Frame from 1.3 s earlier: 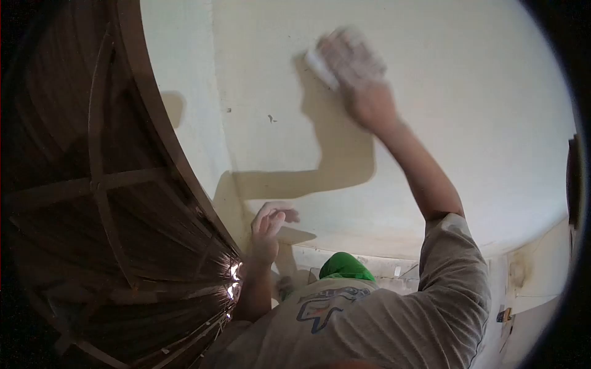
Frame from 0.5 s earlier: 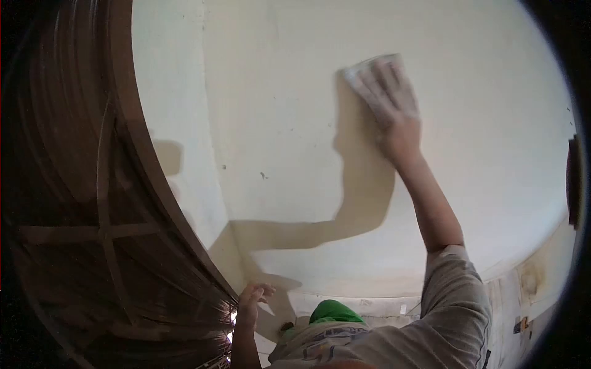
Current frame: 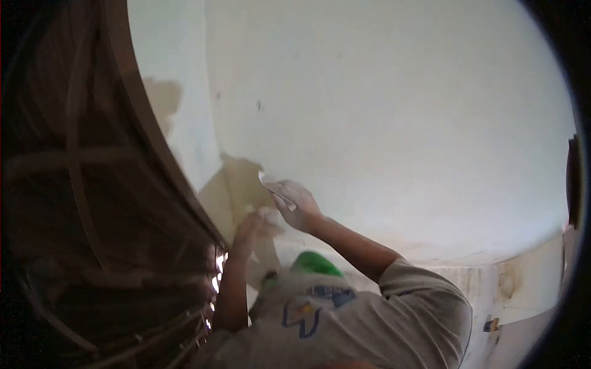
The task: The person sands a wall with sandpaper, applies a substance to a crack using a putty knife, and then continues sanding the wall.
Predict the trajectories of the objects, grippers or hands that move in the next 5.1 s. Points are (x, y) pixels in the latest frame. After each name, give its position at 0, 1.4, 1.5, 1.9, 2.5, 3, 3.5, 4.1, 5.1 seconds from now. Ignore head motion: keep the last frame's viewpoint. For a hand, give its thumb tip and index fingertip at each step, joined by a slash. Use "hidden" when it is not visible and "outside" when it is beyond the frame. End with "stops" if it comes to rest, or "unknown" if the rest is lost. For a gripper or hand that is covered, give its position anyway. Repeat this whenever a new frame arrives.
folded piece of sandpaper: (275, 190) (296, 220) (297, 222) (298, 217) (304, 224) (288, 205) (325, 87) (327, 74) (318, 223)
left hand: (260, 213)/(267, 206) (293, 218)/(297, 215) (290, 220)/(296, 213) (291, 211)/(295, 207) (303, 225)/(305, 220) (281, 211)/(284, 204) (262, 199)/(266, 190) (268, 204)/(272, 200) (309, 219)/(313, 218)
right hand: (277, 199)/(270, 186) (308, 229)/(307, 205) (309, 228)/(308, 204) (302, 237)/(302, 202) (318, 244)/(302, 219) (305, 218)/(300, 209) (333, 109)/(325, 95) (331, 98)/(324, 81) (324, 231)/(334, 206)

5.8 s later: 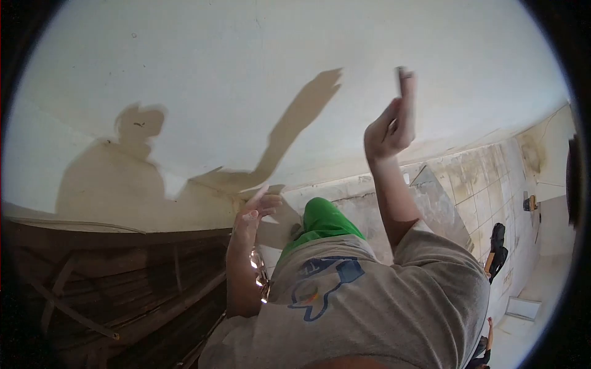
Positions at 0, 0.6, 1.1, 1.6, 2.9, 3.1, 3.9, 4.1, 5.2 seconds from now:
folded piece of sandpaper: (402, 83) (347, 104) (307, 165) (333, 104) (203, 73) (265, 187) (244, 219) (232, 210) (235, 195)
left hand: (257, 212)/(268, 188) (256, 214)/(272, 213) (301, 222)/(310, 220) (285, 218)/(297, 220) (243, 230)/(253, 229) (240, 219)/(249, 218) (246, 226)/(238, 212) (231, 210)/(230, 200) (253, 211)/(227, 193)
right hand: (398, 95)/(411, 76) (356, 116)/(352, 99) (315, 174)/(303, 155) (334, 123)/(330, 99) (232, 95)/(191, 77) (269, 192)/(262, 191) (252, 224)/(240, 208) (247, 221)/(231, 198) (251, 195)/(242, 178)

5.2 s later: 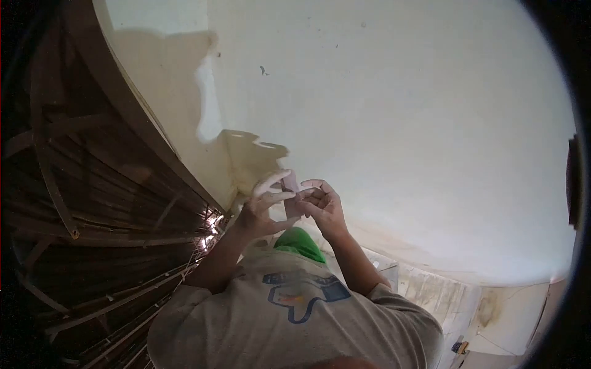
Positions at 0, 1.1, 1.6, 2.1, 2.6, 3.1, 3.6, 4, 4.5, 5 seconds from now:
folded piece of sandpaper: (292, 194) (264, 37) (262, 66) (260, 106) outside outside (266, 119) (324, 12) (336, 65) (291, 99)
left hand: (297, 217)/(296, 190) (277, 60)/(260, 22) (289, 98)/(263, 61) (290, 138)/(263, 101) (315, 41)/outside (302, 40)/outside (293, 142)/(270, 112) (351, 76)/(328, 21) (346, 113)/(335, 68) (316, 138)/(300, 99)
right hand: (302, 203)/(303, 184) (421, 183)/(419, 184) (427, 176)/(417, 185) (428, 177)/(416, 186) (428, 176)/(416, 186) (428, 178)/(416, 189) (426, 177)/(417, 189) (406, 166)/(400, 181) (403, 166)/(404, 180) (403, 164)/(402, 176)

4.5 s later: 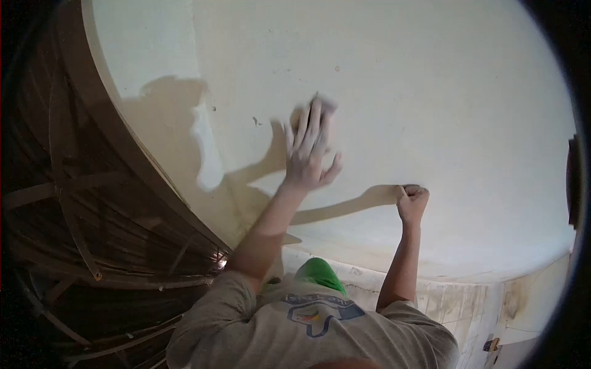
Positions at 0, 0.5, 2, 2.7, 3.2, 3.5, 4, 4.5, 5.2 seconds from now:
folded piece of sandpaper: (323, 108) (287, 144) (277, 89) (299, 50) (286, 125) (302, 114) (330, 38) (332, 151) (354, 164)
left hand: (339, 152)/(322, 111) (315, 177)/(295, 143) (328, 138)/(293, 94) (348, 113)/(313, 58) (320, 162)/(297, 129) (340, 156)/(314, 119) (361, 99)/(345, 45) (349, 189)/(342, 155) (356, 199)/(360, 170)

